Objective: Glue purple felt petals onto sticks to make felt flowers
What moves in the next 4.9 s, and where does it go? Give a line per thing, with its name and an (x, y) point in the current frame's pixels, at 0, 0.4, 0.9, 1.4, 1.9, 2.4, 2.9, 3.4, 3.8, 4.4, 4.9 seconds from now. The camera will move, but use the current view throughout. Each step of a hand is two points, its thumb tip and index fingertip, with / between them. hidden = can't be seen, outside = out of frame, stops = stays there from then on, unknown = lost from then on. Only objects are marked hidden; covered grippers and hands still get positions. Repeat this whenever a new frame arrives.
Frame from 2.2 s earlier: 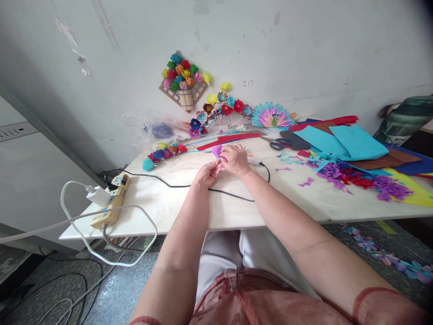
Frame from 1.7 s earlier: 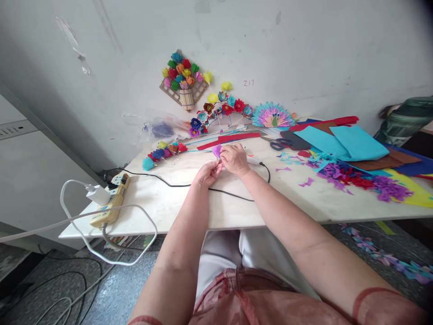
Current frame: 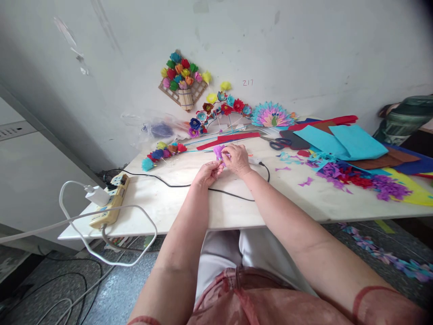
white hot glue gun: hidden hidden hidden hidden hidden hidden hidden (237, 162) (237, 162) (241, 160) (244, 149)
right hand: (224, 155)/(222, 155) (225, 154)/(223, 154) (226, 155)/(223, 153) (231, 150)/(226, 151) (230, 150)/(227, 149) (229, 149)/(226, 148) (226, 152)/(224, 151) (236, 144)/(234, 141) (238, 146)/(238, 151) (247, 160)/(248, 154) (247, 155)/(249, 151)

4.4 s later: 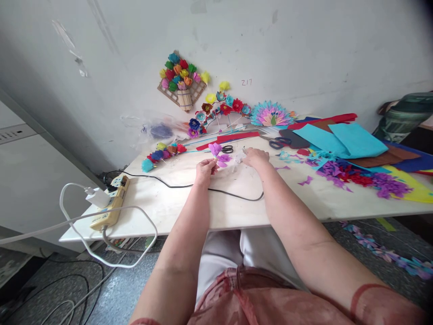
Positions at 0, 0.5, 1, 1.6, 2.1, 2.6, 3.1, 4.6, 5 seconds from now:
white hot glue gun: (241, 160) (243, 149) (241, 142) (236, 143) stops
right hand: (247, 160)/(248, 154) (247, 154)/(248, 151) (239, 151)/(241, 153) (236, 154)/(239, 156) (235, 155)/(240, 157) (235, 154)/(241, 156) (235, 154)/(241, 156) (234, 154)/(239, 155) (232, 156)/(237, 157)

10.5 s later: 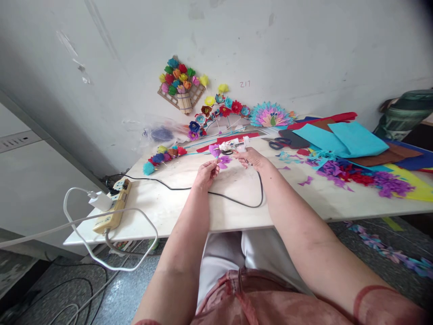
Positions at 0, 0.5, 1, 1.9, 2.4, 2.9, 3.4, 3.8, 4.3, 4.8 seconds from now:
white hot glue gun: (235, 144) (246, 135) (242, 138) (241, 138) (243, 138) (238, 142) (244, 137) (243, 137) (245, 136) (235, 145)
right hand: (231, 157)/(237, 156) (238, 145)/(241, 148) (233, 148)/(238, 150) (233, 149)/(238, 151) (235, 148)/(239, 150) (235, 154)/(240, 157) (239, 150)/(241, 153) (237, 150)/(239, 152) (238, 149)/(239, 151) (232, 157)/(237, 160)

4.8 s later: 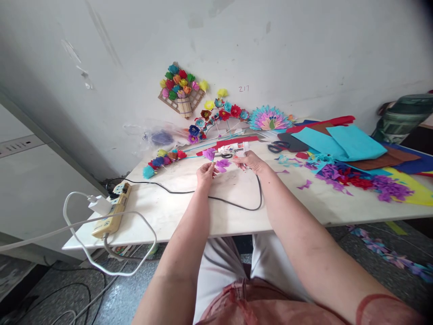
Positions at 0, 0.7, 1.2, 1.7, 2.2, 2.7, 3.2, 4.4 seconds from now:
right hand: (232, 160)/(236, 163) (229, 163)/(238, 165) (229, 163)/(239, 165) (230, 161)/(238, 163) (229, 162)/(238, 164) (230, 162)/(236, 163) (230, 163)/(236, 164) (237, 156)/(243, 153)

